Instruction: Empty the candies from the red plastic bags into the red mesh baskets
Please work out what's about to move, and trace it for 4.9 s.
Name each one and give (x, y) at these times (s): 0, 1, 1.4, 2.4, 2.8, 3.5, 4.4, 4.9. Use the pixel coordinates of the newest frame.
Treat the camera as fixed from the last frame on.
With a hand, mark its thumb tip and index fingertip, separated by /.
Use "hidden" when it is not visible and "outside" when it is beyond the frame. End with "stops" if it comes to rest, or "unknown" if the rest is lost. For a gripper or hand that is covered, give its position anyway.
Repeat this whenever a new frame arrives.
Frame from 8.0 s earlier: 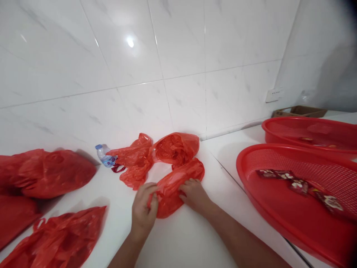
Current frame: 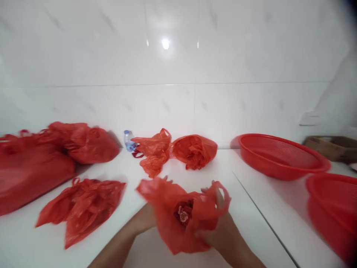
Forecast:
red plastic bag: (181, 216) (195, 194) (198, 197) (201, 199) (201, 202) (208, 201) (209, 202) (169, 199)
left hand: (173, 216)/(172, 199) (187, 175)/(186, 178) unknown
right hand: (196, 229)/(203, 190) (193, 186)/(191, 173) (192, 187)/(191, 181) (210, 179)/(203, 178) (204, 186)/(202, 180) (211, 183)/(205, 176) (213, 181)/(210, 178) (202, 184)/(201, 185)

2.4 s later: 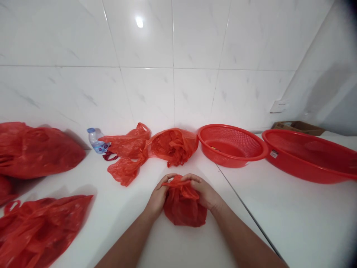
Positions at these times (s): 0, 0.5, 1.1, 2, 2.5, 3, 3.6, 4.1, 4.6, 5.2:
red plastic bag: (183, 203) (184, 205) (191, 204) (191, 206) (139, 219) (22, 225) (36, 221) stops
red plastic bag: (125, 170) (125, 170) (125, 170) (125, 170) (125, 170) (125, 170) (144, 175) (160, 175) (161, 179) (166, 182)
left hand: (173, 184)/(176, 175) (179, 191)/(181, 180) (176, 194)/(180, 189) (185, 236)/(182, 213) (118, 230)/(134, 207) (54, 220)/(34, 210) (135, 180)/(134, 173) (149, 180)/(137, 167) (143, 181)/(143, 184) (156, 185)/(164, 182)
right hand: (191, 181)/(184, 180) (187, 186)/(184, 179) (193, 183)/(186, 176) (196, 178)/(193, 175) (184, 184)/(184, 184) (184, 185)/(182, 187) (183, 184)/(182, 186) (173, 191)/(177, 168) (203, 165)/(200, 170) (176, 192)/(176, 194)

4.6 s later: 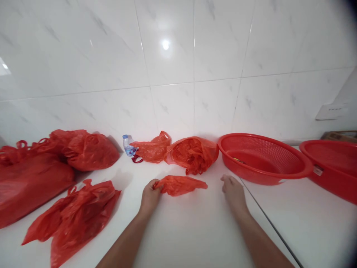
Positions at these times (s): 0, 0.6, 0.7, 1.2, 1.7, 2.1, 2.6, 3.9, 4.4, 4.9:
red plastic bag: (180, 185) (185, 188) (184, 184) (187, 177) (196, 190) (182, 197) (193, 196) (198, 204) (199, 201) (194, 196)
bunch of colorful candy packets: (238, 160) (238, 160) (238, 160) (238, 160) (238, 160) (238, 160) (238, 160) (238, 160) (261, 189) (304, 241)
red mesh basket: (263, 159) (263, 159) (263, 159) (263, 159) (263, 159) (263, 159) (263, 159) outside outside outside
left hand: (164, 185)/(163, 187) (175, 190)/(182, 188) (169, 186)/(176, 182) (166, 186)/(161, 182) (176, 193)/(177, 198) (159, 183)/(163, 184) (167, 188)/(171, 186) (178, 194)/(182, 191) (177, 193)/(181, 192) (175, 191)/(179, 190)
right hand: (224, 176)/(220, 181) (194, 201)/(194, 202) (201, 194)/(201, 196) (224, 184)/(226, 182) (219, 182)/(219, 184) (213, 194)/(213, 195) (236, 175)/(234, 175) outside/(310, 251) unknown

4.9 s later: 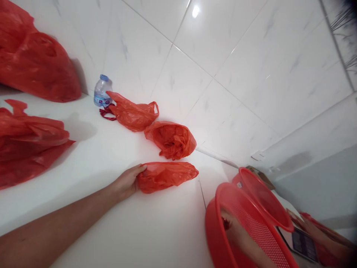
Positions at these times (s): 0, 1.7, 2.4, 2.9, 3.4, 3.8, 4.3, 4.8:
red plastic bag: (166, 176) (155, 169) (158, 169) (157, 170) (158, 170) (161, 171) (154, 169) (160, 172)
bunch of colorful candy packets: (225, 222) (165, 169) (168, 172) stops
left hand: (150, 166)/(153, 166) (140, 159)/(141, 157) (142, 161)/(141, 160) (142, 162)/(144, 158) (143, 162)/(144, 159) (145, 160)/(146, 160) (145, 162)/(144, 160) (143, 186)/(153, 174)
right hand: (217, 227)/(215, 225) (169, 170)/(170, 160) (242, 255)/(238, 239) (223, 217)/(216, 227) unknown

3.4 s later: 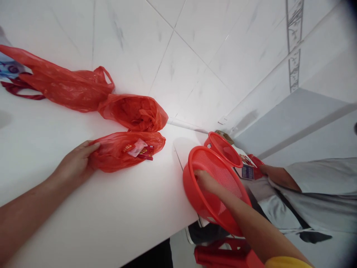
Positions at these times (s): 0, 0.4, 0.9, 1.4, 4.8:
red plastic bag: (126, 150) (129, 150) (120, 151) (129, 152) (132, 163)
left hand: (102, 146)/(103, 143) (103, 142)/(107, 143) (103, 144)/(104, 143) (110, 170)/(120, 156) (136, 143)/(127, 126)

